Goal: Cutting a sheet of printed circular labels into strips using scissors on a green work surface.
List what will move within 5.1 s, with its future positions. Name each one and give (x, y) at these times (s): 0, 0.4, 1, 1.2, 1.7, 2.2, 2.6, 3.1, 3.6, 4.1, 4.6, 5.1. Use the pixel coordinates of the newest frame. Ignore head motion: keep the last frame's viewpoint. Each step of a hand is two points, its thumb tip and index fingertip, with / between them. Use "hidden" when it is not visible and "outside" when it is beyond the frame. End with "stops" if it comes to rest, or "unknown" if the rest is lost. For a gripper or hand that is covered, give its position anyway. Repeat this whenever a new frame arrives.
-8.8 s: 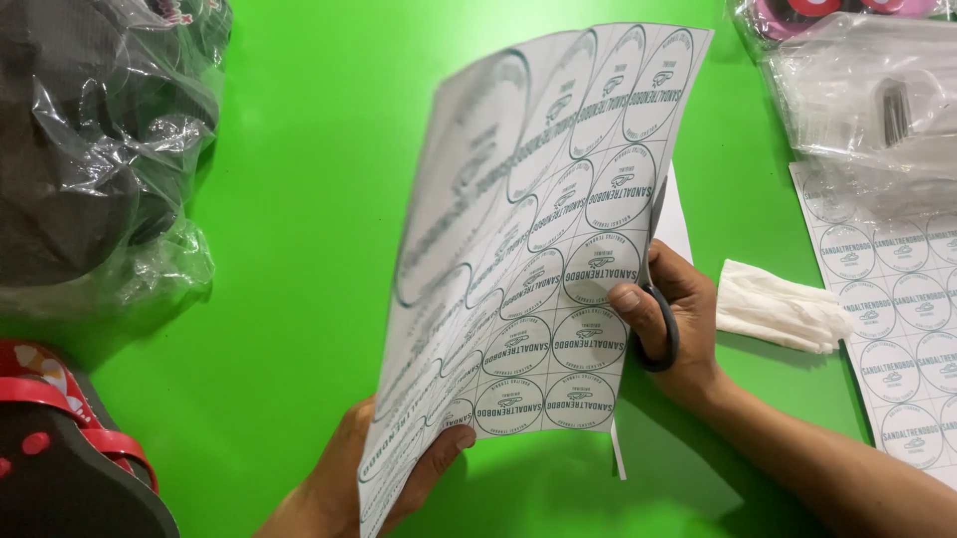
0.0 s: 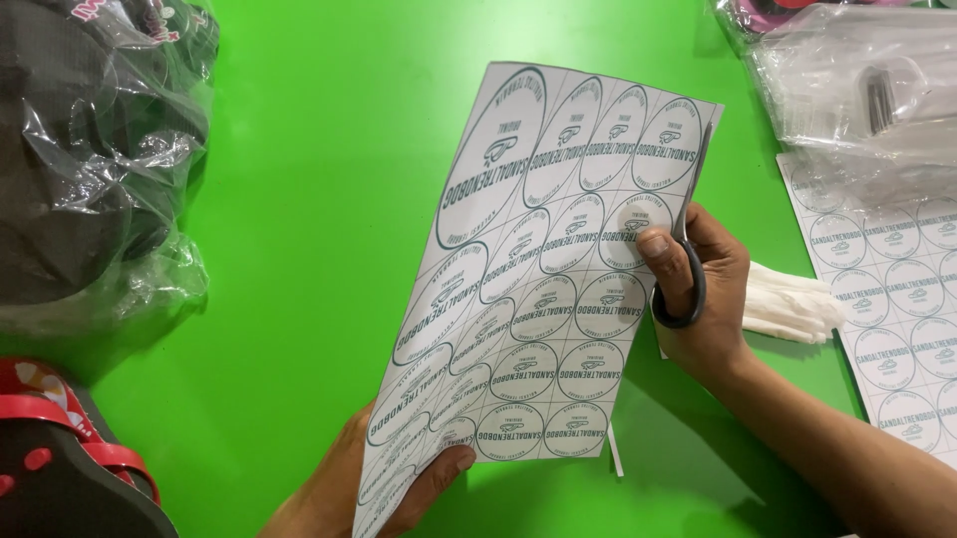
sheet of printed circular labels: hidden hidden (559, 305) (557, 302) (555, 299) (555, 297) (547, 295) (494, 271) (380, 244) (375, 395) (379, 411) (338, 349)
black-handled scissors: (682, 235) (685, 237) (698, 236) (696, 236) (695, 234) (694, 233) (692, 234) (684, 233) (622, 313) (649, 337) (631, 342) (600, 388)
right hand: (636, 226)/(637, 231) (659, 229)/(649, 235) (669, 230)/(652, 236) (666, 231)/(654, 235) (663, 230)/(653, 232) (659, 231)/(648, 227) (656, 229)/(650, 229) (642, 238)/(653, 247) (583, 327)/(583, 308) (576, 359)/(610, 290) (557, 349)/(581, 314) (536, 391)/(554, 339)

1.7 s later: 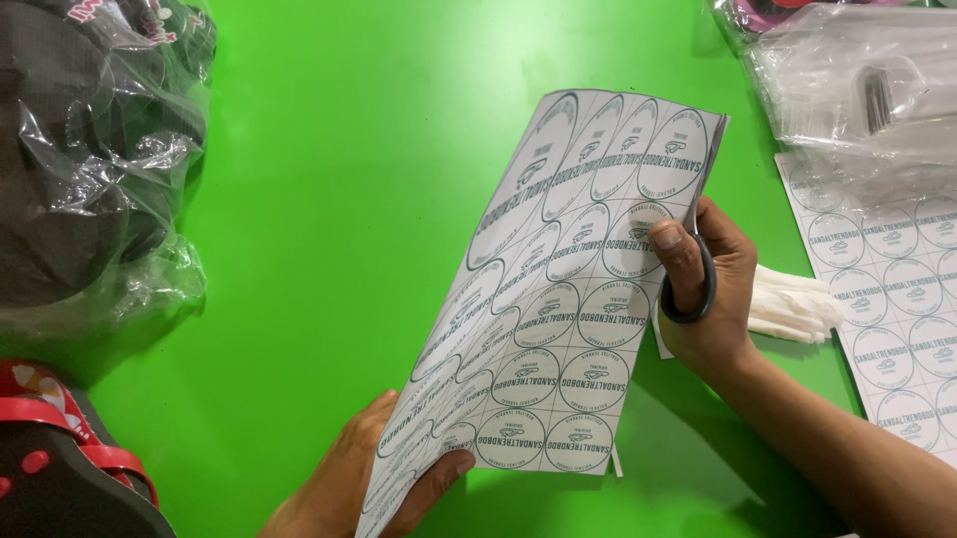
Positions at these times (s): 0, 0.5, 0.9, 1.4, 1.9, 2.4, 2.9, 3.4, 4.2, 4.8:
sheet of printed circular labels: (553, 296) (553, 295) (546, 293) (492, 268) (378, 242) (374, 392) (377, 408) (336, 346) (267, 341) (304, 390)
black-handled scissors: (692, 230) (691, 229) (690, 230) (681, 230) (619, 309) (646, 333) (628, 337) (597, 384) (578, 345) (569, 362)
left hand: (464, 456)/(457, 425) (465, 456)/(458, 426) (463, 453)/(460, 414) (442, 431)/(439, 352) (305, 409)/(345, 397) (216, 488)/(241, 515) outside/(214, 440) outside/(306, 438) (192, 455)/(232, 458) (192, 509)/(255, 478)
right hand: (660, 227)/(650, 228) (656, 227)/(645, 224) (653, 226)/(647, 226) (640, 235)/(650, 244) (580, 323)/(581, 304) (573, 355)/(607, 286) (554, 345)/(578, 310) (533, 387)/(552, 335) (529, 381)/(539, 337) (536, 401)/(543, 373)

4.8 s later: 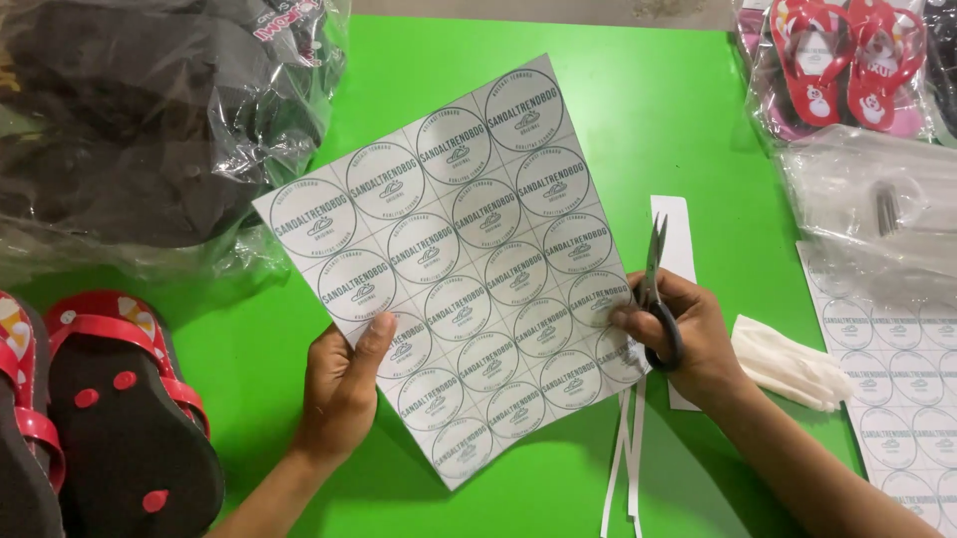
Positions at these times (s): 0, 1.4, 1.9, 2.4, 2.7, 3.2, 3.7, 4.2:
sheet of printed circular labels: (461, 273) (494, 141) (497, 159) stops
black-handled scissors: (649, 293) (629, 298) (614, 293) stops
left hand: (388, 324)/(415, 328) (492, 275)/(495, 263) (496, 283)/(494, 268) (496, 281)/(489, 256) stops
right hand: (621, 319)/(625, 304) (613, 319)/(599, 307) (598, 312)/(590, 301) stops

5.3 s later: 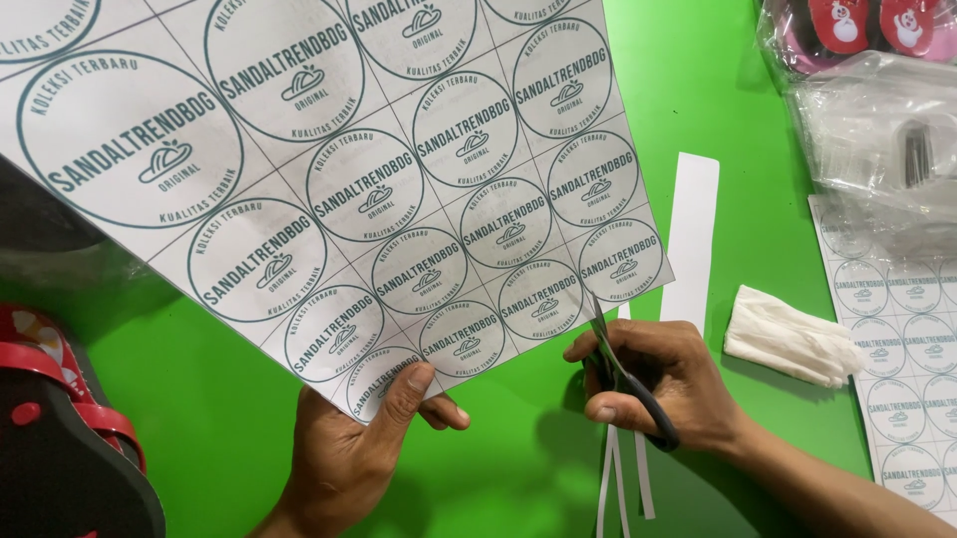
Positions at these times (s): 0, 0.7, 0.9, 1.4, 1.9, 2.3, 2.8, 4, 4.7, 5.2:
sheet of printed circular labels: (417, 154) (419, 154) (419, 153) (419, 154) (420, 157) (420, 158) (421, 160) (429, 170) (427, 164) (439, 171)
right hand: (591, 408)/(574, 362) (591, 409)/(574, 363) (592, 408)/(574, 362) (592, 405)/(576, 364) (588, 401)/(578, 368) (587, 399)/(582, 372) (584, 400)/(581, 375) (584, 399)/(582, 373) (580, 393)/(583, 372) (582, 390)/(580, 364)

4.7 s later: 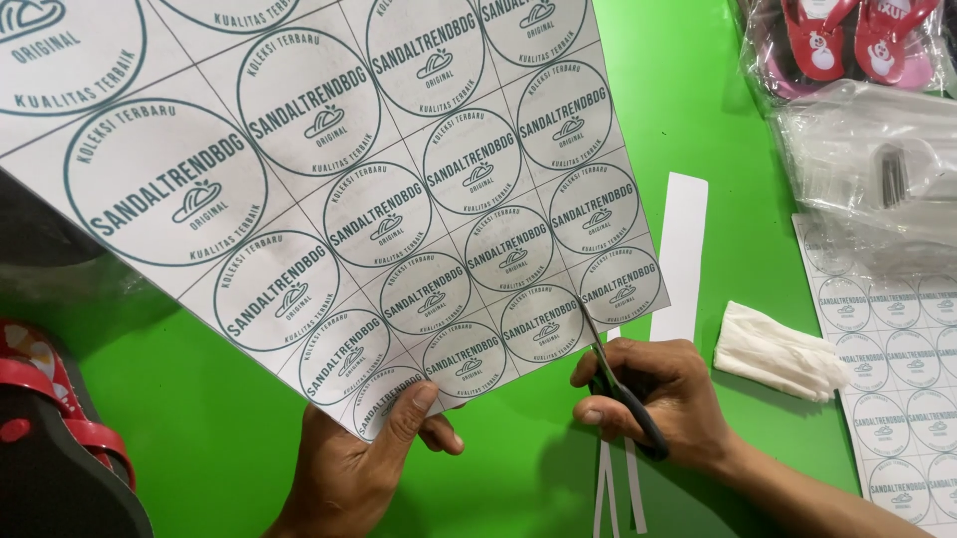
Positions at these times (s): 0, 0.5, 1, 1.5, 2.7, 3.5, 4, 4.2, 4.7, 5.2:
sheet of printed circular labels: (426, 184) (438, 191) (438, 189) (441, 188) (451, 202) (474, 210) (471, 204) (494, 208) (466, 205) (465, 209)
black-handled scissors: (606, 371) (606, 369) (609, 369) (611, 368) (610, 370) (637, 385) (630, 367) (634, 363) (617, 358) (615, 360)
left hand: (431, 391)/(420, 341) (436, 396)/(429, 350) (436, 396)/(438, 361) (437, 395)/(446, 372) (437, 405)/(438, 375) (443, 401)/(450, 380) (450, 400)/(459, 395) (454, 403)/(463, 418) (446, 407)/(455, 377) (446, 410)/(458, 383)
right hand: (577, 408)/(580, 387) (579, 405)/(577, 379) (580, 402)/(581, 382) (577, 401)/(582, 384) (577, 403)/(603, 407) (613, 429)/(601, 400) (611, 413)/(608, 394) (609, 405)/(623, 398) (584, 388)/(600, 378) (582, 390)/(598, 383)

